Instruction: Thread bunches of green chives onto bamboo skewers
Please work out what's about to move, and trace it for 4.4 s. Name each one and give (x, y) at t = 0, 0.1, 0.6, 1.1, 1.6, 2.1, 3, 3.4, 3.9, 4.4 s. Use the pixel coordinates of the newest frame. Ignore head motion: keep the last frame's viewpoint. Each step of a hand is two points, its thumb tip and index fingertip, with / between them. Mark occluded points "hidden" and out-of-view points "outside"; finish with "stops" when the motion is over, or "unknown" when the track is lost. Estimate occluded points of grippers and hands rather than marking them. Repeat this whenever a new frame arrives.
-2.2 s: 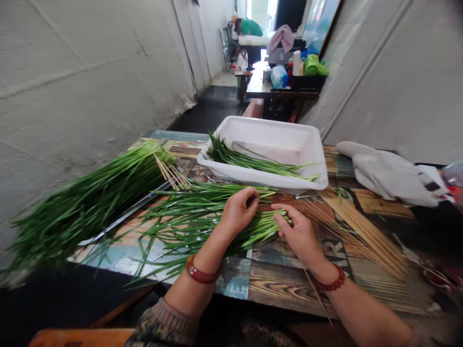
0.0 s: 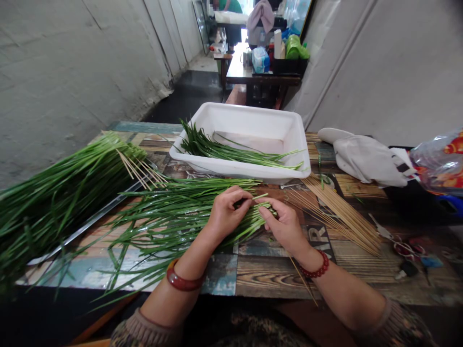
left hand: (252, 199)/(255, 203) (251, 200)/(254, 203) (251, 200)/(255, 204) (252, 201)/(255, 205) (253, 204)/(255, 208) (253, 203)/(257, 207) (258, 207)/(255, 216) (256, 208)/(257, 212) (239, 195)/(240, 195) (242, 197)/(246, 195)
right hand: (260, 208)/(255, 203) (260, 208)/(255, 203) (260, 208)/(255, 203) (262, 208)/(262, 189) (261, 209)/(263, 200) (271, 199)/(261, 198) (260, 208)/(258, 210) (261, 208)/(258, 204) (259, 209)/(258, 210) (260, 207)/(255, 207)

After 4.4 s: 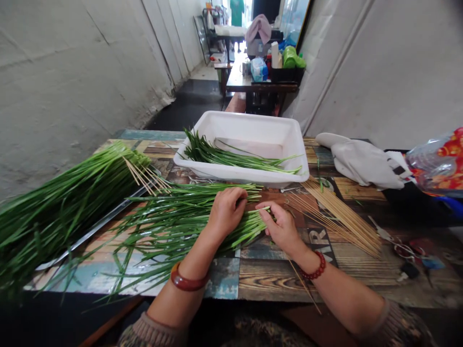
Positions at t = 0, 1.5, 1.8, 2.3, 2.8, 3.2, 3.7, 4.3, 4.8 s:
left hand: (244, 200)/(248, 198) (253, 204)/(255, 207) (252, 204)/(256, 207) (253, 205)/(256, 209) (253, 205)/(256, 208) (253, 205)/(257, 208) (254, 206)/(257, 211) (254, 208)/(256, 212) (258, 212)/(260, 209)
right hand: (261, 210)/(257, 210) (261, 211)/(257, 208) (260, 210)/(256, 208) (261, 210)/(256, 208) (261, 210)/(257, 209) (262, 209)/(257, 208) (261, 210)/(258, 207) (262, 212)/(261, 204) (264, 207)/(262, 200)

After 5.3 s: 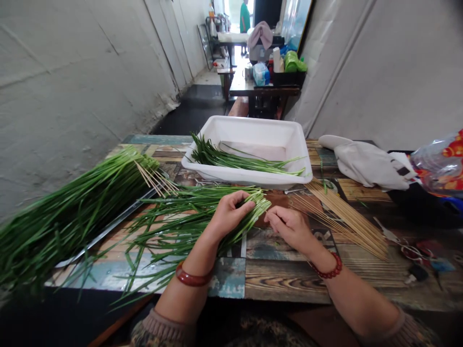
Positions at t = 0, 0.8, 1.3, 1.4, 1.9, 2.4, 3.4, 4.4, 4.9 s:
bunch of green chives: (230, 231) (233, 234) (233, 236) (233, 235) (225, 235) (226, 241) (230, 244) (240, 231) (242, 233)
bamboo skewer: (289, 229) (284, 231) (288, 250) (289, 251) (302, 262) (305, 262) (311, 270) (298, 260) (294, 251)
left hand: (254, 203)/(253, 206) (262, 209)/(250, 218) (257, 206)/(259, 210) (254, 205)/(258, 206) (222, 188)/(227, 183) (254, 219)/(249, 216) (232, 195)/(234, 198) (262, 196)/(264, 198) (263, 199)/(266, 201)
right hand: (268, 214)/(266, 224) (264, 214)/(264, 225) (266, 204)/(261, 210) (264, 205)/(262, 211) (282, 204)/(274, 206) (279, 204)/(275, 211) (275, 218)/(273, 225) (275, 205)/(267, 203) (272, 205)/(266, 203)

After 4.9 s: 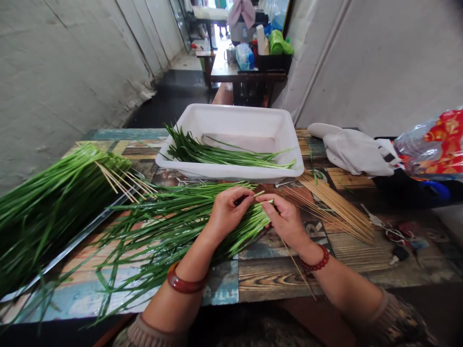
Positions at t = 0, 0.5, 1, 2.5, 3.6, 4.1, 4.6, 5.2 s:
left hand: (253, 197)/(256, 199) (254, 197)/(257, 200) (254, 197)/(256, 201) (256, 202)/(259, 205) (227, 184)/(232, 183) (235, 191)/(236, 192) (236, 191)/(240, 188) (241, 193)/(244, 192)

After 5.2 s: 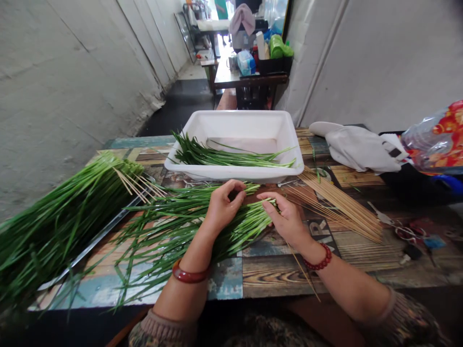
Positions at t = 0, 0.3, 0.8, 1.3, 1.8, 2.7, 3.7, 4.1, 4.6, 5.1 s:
left hand: (243, 192)/(246, 192) (253, 195)/(257, 197) (255, 196)/(259, 199) (254, 196)/(258, 199) (255, 198)/(260, 201) (254, 203)/(261, 206) (235, 190)/(240, 190) (241, 194)/(243, 195) (251, 196)/(254, 198) (253, 197)/(256, 200)
right hand: (264, 203)/(258, 198) (264, 203)/(258, 200) (264, 202)/(258, 200) (265, 202)/(257, 200) (265, 202)/(258, 201) (265, 202)/(264, 201) (262, 203)/(263, 209) (262, 203)/(261, 207) (263, 203)/(257, 199) (263, 203)/(257, 200)

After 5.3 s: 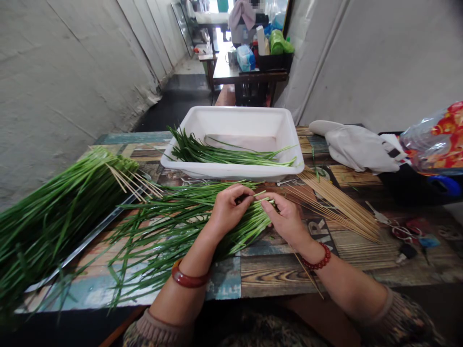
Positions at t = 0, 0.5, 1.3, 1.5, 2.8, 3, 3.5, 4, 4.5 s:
bunch of green chives: (231, 234) (233, 235) (234, 234) (234, 234) (147, 267) outside hidden hidden hidden
bamboo skewer: (294, 253) (294, 253) (295, 254) (295, 254) (251, 191) (176, 231) hidden hidden hidden
left hand: (253, 196)/(256, 199) (254, 198)/(256, 202) (253, 198)/(256, 202) (253, 199)/(257, 203) (147, 196)/(163, 170) unknown
right hand: (262, 202)/(256, 200) (263, 202)/(257, 201) (263, 201)/(257, 200) (263, 202)/(259, 201) (222, 182)/(211, 188) unknown

